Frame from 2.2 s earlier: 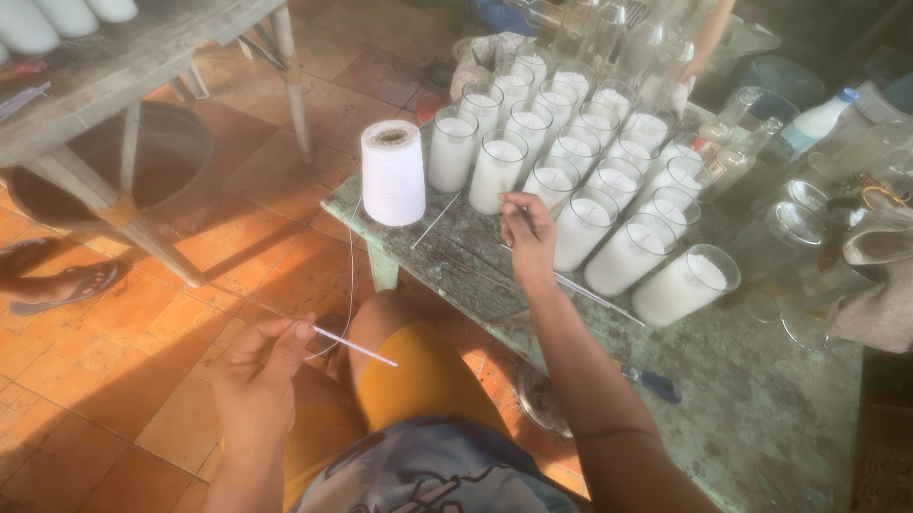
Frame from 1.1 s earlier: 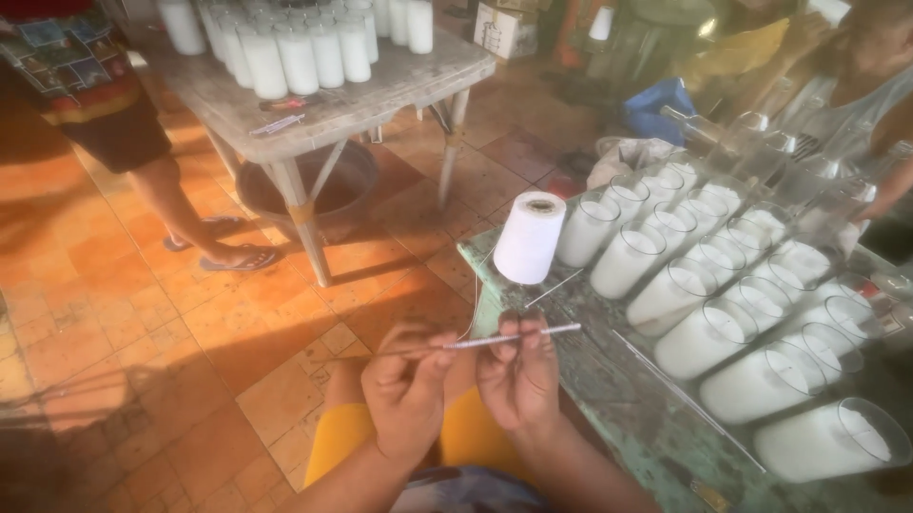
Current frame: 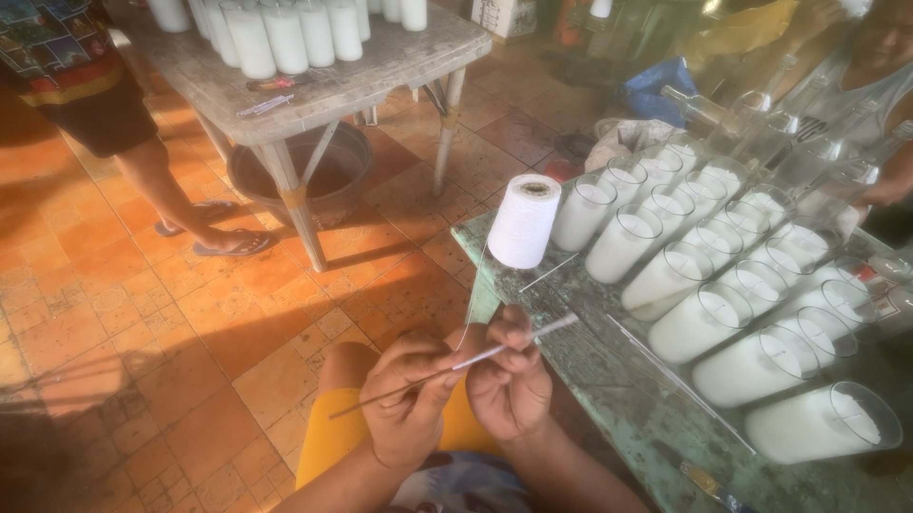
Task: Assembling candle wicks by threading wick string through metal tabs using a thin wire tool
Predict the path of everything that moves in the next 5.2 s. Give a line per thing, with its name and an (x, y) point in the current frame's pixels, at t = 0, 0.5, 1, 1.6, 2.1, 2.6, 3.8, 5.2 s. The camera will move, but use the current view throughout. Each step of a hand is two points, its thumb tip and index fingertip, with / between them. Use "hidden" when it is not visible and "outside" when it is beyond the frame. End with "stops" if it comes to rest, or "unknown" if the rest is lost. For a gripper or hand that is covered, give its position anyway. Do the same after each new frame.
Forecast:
thin stick wrapped in white string: (456, 366) (458, 368) (450, 364) (456, 362) (459, 361) (459, 356) (461, 345) hidden
white wick string: (469, 306) (467, 308) (458, 307) (461, 305) (464, 303) (457, 300) (454, 298) (436, 164)
left hand: (454, 372)/(460, 359) (453, 371)/(458, 361) (445, 367)/(450, 356) (451, 366)/(454, 357) (446, 367)/(452, 355) (443, 364)/(446, 355) (439, 353)/(443, 346) unknown
right hand: (528, 352)/(523, 339) (538, 343)/(524, 339) (523, 333)/(518, 326) (529, 330)/(519, 333) (527, 331)/(523, 323) (519, 333)/(521, 318) (524, 328)/(517, 329) (630, 86)/(617, 97)

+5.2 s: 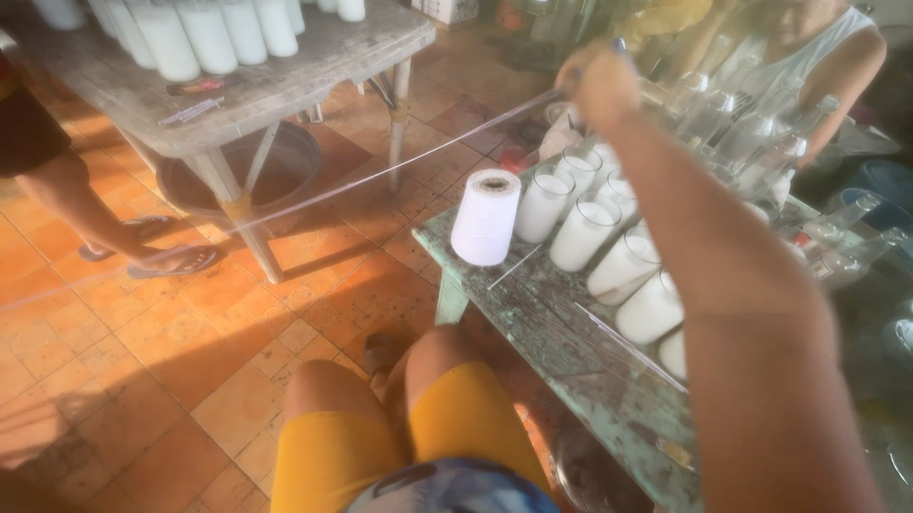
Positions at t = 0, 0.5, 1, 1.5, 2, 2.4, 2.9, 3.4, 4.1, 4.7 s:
thin stick wrapped in white string: hidden hidden (167, 293) (436, 305) (456, 343) (463, 355) (462, 360) (462, 360) (470, 362) (472, 362)
white wick string: (392, 168) (403, 285) (421, 469) (450, 419) stops

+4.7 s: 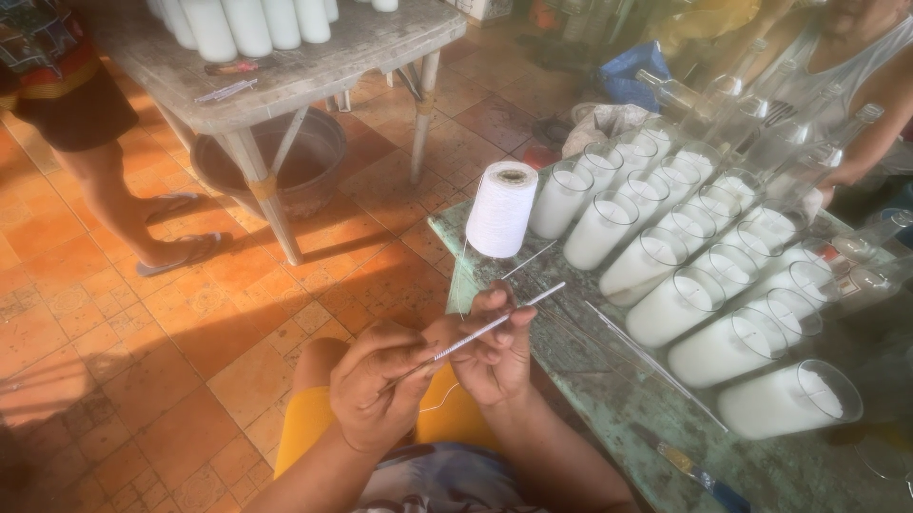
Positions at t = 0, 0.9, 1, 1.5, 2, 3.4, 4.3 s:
right hand: (527, 311)/(503, 301) (523, 306)/(512, 303) (527, 308)/(508, 305) (533, 309)/(516, 302) (536, 310)/(516, 309) (529, 306)/(514, 305) (515, 306)/(517, 275)

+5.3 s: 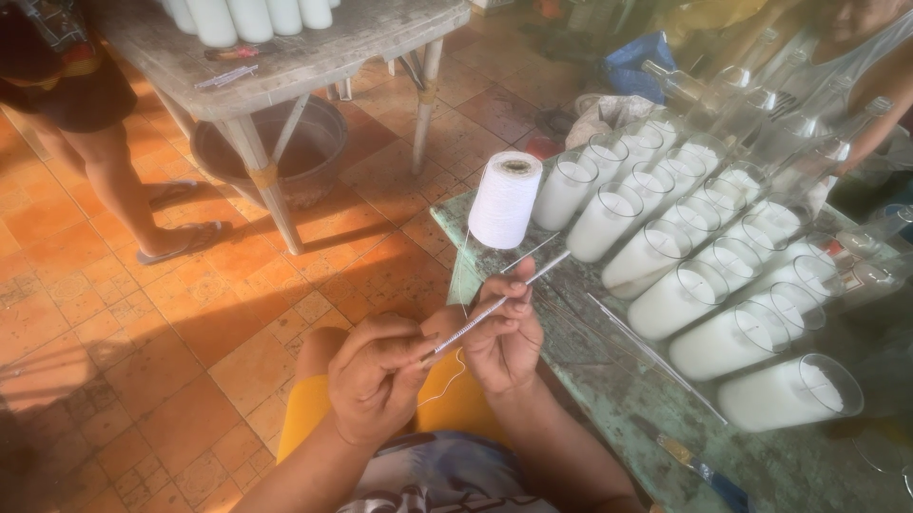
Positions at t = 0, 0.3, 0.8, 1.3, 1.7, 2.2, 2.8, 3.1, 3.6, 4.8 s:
thin stick wrapped in white string: (472, 323) (474, 330) (472, 327) (467, 328) (456, 324) (446, 309) (398, 305) (420, 311) (444, 308) (455, 362)
white wick string: (449, 382) (451, 381) (449, 381) (448, 382) (447, 383) (437, 394) (412, 395) (413, 403) (446, 385) (433, 395)
left hand: (419, 355)/(431, 341) (423, 355)/(431, 342) (420, 353)/(426, 343) (416, 353)/(423, 343) (410, 347)/(417, 338) (385, 312)/(390, 310) (361, 279)/(359, 289) (410, 307)/(408, 306) (439, 324)/(441, 320) (454, 336)/(450, 331)
right hand: (525, 297)/(526, 262) (546, 293)/(524, 292) (541, 293)/(523, 292) (535, 293)/(514, 291) (517, 290)/(506, 294) (507, 297)/(488, 331) (429, 364)/(422, 351) (428, 331)/(420, 325) (458, 314)/(441, 305) (463, 332)/(462, 332)

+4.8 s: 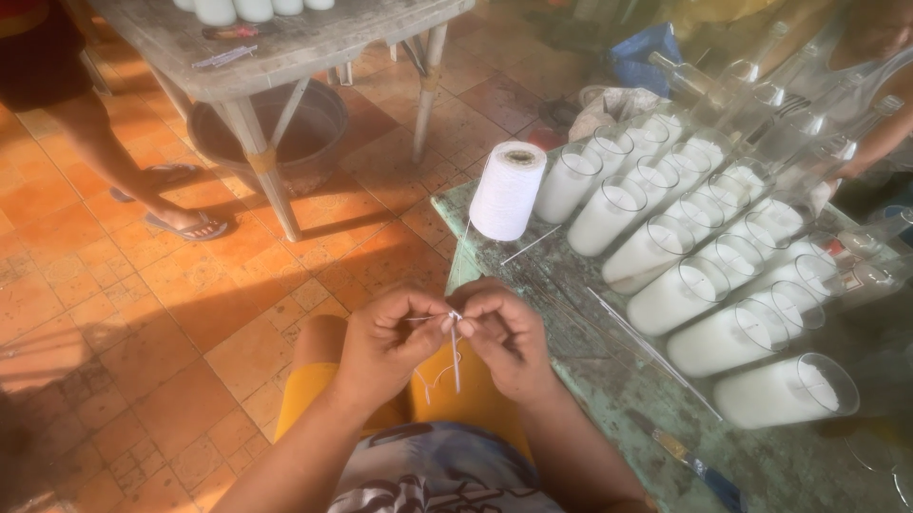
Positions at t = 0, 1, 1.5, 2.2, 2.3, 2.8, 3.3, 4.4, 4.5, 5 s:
thin stick wrapped in white string: (455, 349) (443, 384) (465, 362) (469, 347) (470, 345) (470, 344) hidden (403, 285) (394, 284) (463, 306)
white wick string: (432, 382) (425, 333) (429, 322) (451, 358) (436, 373) (402, 383) (414, 391) (395, 385) (392, 381) (446, 359)
left hand: (454, 323)/(451, 318) (455, 344)/(453, 341) (449, 325)/(450, 323) (464, 335)/(464, 329) (460, 328)/(460, 322) (419, 304)/(423, 304) (437, 313)/(439, 302) (364, 261)/(365, 257) (329, 250)/(328, 249) (395, 279)/(395, 280)
right hand: (464, 319)/(463, 319) (463, 323)/(451, 322) (462, 332)/(452, 308) (471, 286)/(467, 286) (468, 288)/(461, 290) (465, 300)/(459, 292) (454, 302)/(447, 301) (444, 321)/(437, 307) (456, 326)/(453, 313) (550, 363)/(549, 352)

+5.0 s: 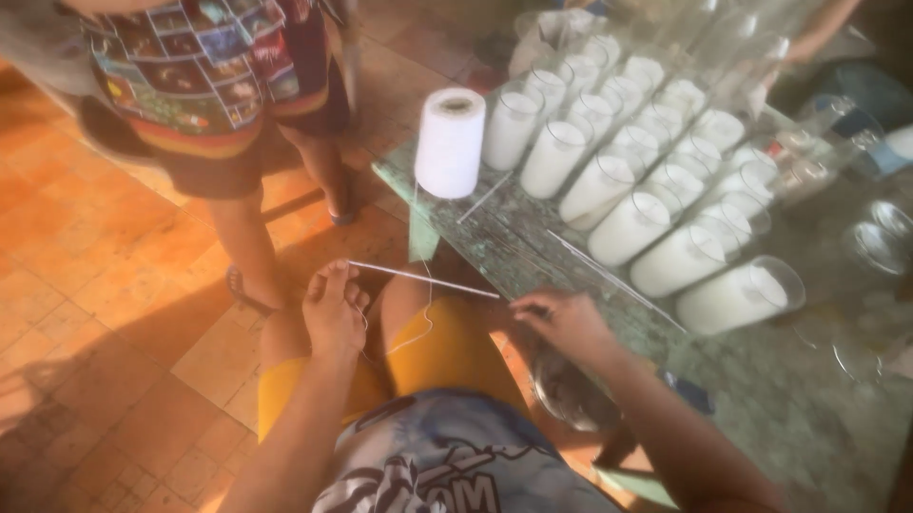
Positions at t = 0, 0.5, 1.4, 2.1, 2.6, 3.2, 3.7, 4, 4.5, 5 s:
thin stick wrapped in white string: (421, 279) (439, 284) (620, 339) (644, 379) (525, 360) (527, 288) (527, 300) (569, 315) (558, 280) (565, 281)
blue-handled knife: (679, 385) (667, 384) (651, 342) (659, 359) (530, 309) (449, 264) (481, 285) (475, 265) (467, 230) (443, 271)
white wick string: (414, 336) (421, 337) (525, 325) (445, 365) (447, 291) (437, 350) (430, 367) (440, 344) (434, 340) (429, 339)
left hand: (343, 265)/(343, 265) (366, 273)/(366, 277) (474, 335)/(479, 328) (457, 337)/(458, 333) (493, 315)/(488, 331) (444, 290)/(436, 263) (501, 309)/(499, 303) (478, 290)/(470, 294) (459, 247)/(452, 233) (414, 294)/(444, 271)
right hand: (518, 320)/(516, 309) (648, 375)/(648, 350) (614, 361)/(611, 342) (613, 375)/(603, 372) (486, 345)/(475, 349) (539, 298)/(520, 279) (527, 300)/(511, 281) (525, 308)/(510, 303) (502, 279)/(497, 278) (506, 284)/(503, 283)

